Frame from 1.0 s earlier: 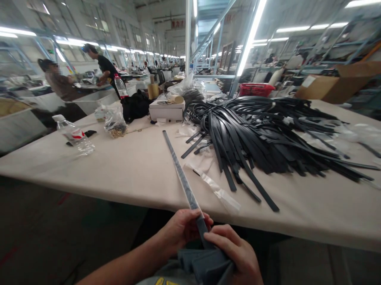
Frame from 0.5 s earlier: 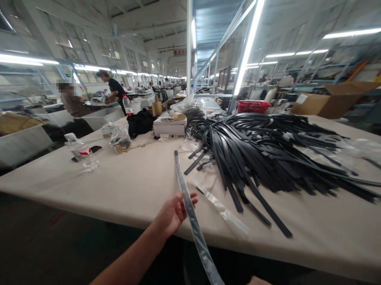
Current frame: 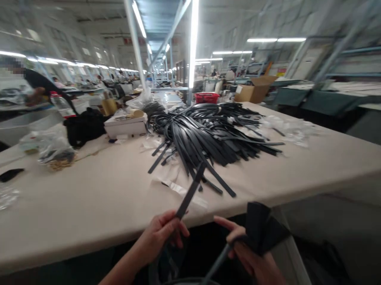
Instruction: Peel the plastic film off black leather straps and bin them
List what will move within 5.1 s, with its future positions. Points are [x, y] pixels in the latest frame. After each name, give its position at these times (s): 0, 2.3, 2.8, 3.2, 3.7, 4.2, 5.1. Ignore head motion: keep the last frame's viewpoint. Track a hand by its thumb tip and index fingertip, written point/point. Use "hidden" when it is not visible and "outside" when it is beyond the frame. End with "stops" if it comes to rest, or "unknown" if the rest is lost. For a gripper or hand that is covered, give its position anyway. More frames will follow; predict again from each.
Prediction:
bundle of black leather straps: hidden [221, 232] [169, 238] [200, 228] [231, 218] [180, 206] [207, 207]
clear plastic film sleeve: [182, 192] [182, 192] [182, 192] [182, 192] [173, 197] [172, 225] [170, 205]
left hand: [180, 216]/[186, 214] [197, 246]/[201, 234] [169, 232]/[173, 243] [180, 216]/[181, 204] [183, 219]/[186, 219] [164, 237]/[171, 231] [176, 223]/[177, 232]

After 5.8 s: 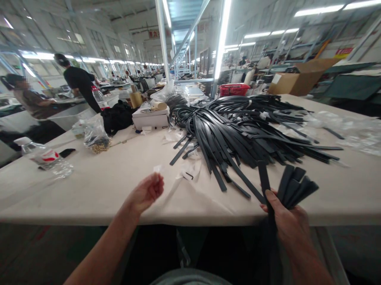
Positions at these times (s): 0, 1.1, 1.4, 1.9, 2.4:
bundle of black leather straps: [286, 194] [210, 241] [217, 241] [212, 235] [214, 239]
black leather strap: [265, 182] [197, 210] [200, 211] [201, 207] [201, 207]
clear plastic film sleeve: [173, 176] [184, 183] [183, 179] [185, 182] [185, 182]
left hand: [161, 171]/[159, 175] [189, 193]/[191, 194] [190, 189]/[191, 189] [193, 191]/[193, 191] [195, 192]/[194, 192]
right hand: [263, 190]/[264, 190] [213, 243]/[210, 244] [217, 240]/[214, 243] [218, 239]/[213, 238] [220, 241]/[214, 238]

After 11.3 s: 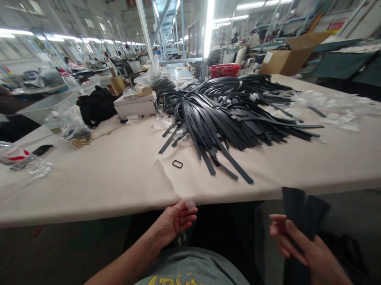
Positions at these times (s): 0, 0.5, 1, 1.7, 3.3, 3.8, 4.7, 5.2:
bundle of black leather straps: [302, 222] [199, 201] [211, 209] [215, 224] hidden hidden [125, 251] [124, 234]
black leather strap: hidden hidden [183, 223] [192, 215] [169, 216] [82, 252] [97, 265] [104, 246]
clear plastic film sleeve: [174, 187] [178, 191] [165, 185] [167, 185] [154, 185] [79, 198] [80, 270] [81, 254]
left hand: [186, 200]/[192, 206] [190, 222]/[190, 231] [172, 193]/[176, 196] [177, 196]/[179, 199] [175, 224]/[182, 219] [90, 267]/[100, 264] [92, 267]/[93, 271] [99, 244]/[103, 248]
right hand: [288, 221]/[275, 220] [190, 208]/[191, 213] [192, 220]/[196, 227] [206, 226]/[212, 235] unknown

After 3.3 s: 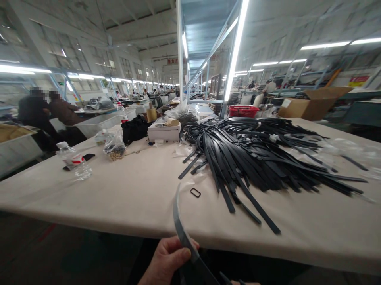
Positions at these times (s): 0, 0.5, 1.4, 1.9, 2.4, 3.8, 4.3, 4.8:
bundle of black leather straps: hidden hidden [137, 275] [138, 256] [141, 256] hidden [215, 206] [255, 227]
black leather strap: [188, 245] [124, 252] [109, 284] [118, 264] [120, 261] [128, 283] [157, 223] [203, 240]
clear plastic film sleeve: [177, 207] [126, 204] [93, 284] [98, 266] [112, 258] [128, 283] [191, 253] [219, 262]
left hand: [194, 255]/[199, 254] [131, 268]/[133, 270] [103, 284]/outside [114, 260]/[114, 266] [120, 263]/[125, 264] [68, 261]/[76, 247] [149, 253]/[156, 259] [191, 261]/[195, 232]

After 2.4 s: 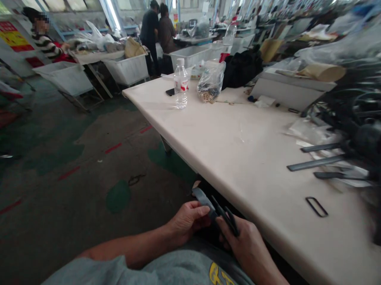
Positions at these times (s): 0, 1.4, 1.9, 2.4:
bundle of black leather straps: [227, 218] hidden outside hidden
black leather strap: [206, 203] [197, 211] [288, 226] outside
clear plastic film sleeve: [200, 195] [197, 211] outside outside
left hand: [209, 207]/[208, 207] [168, 167]/[172, 161] [264, 246]/[257, 247] outside/[330, 276]

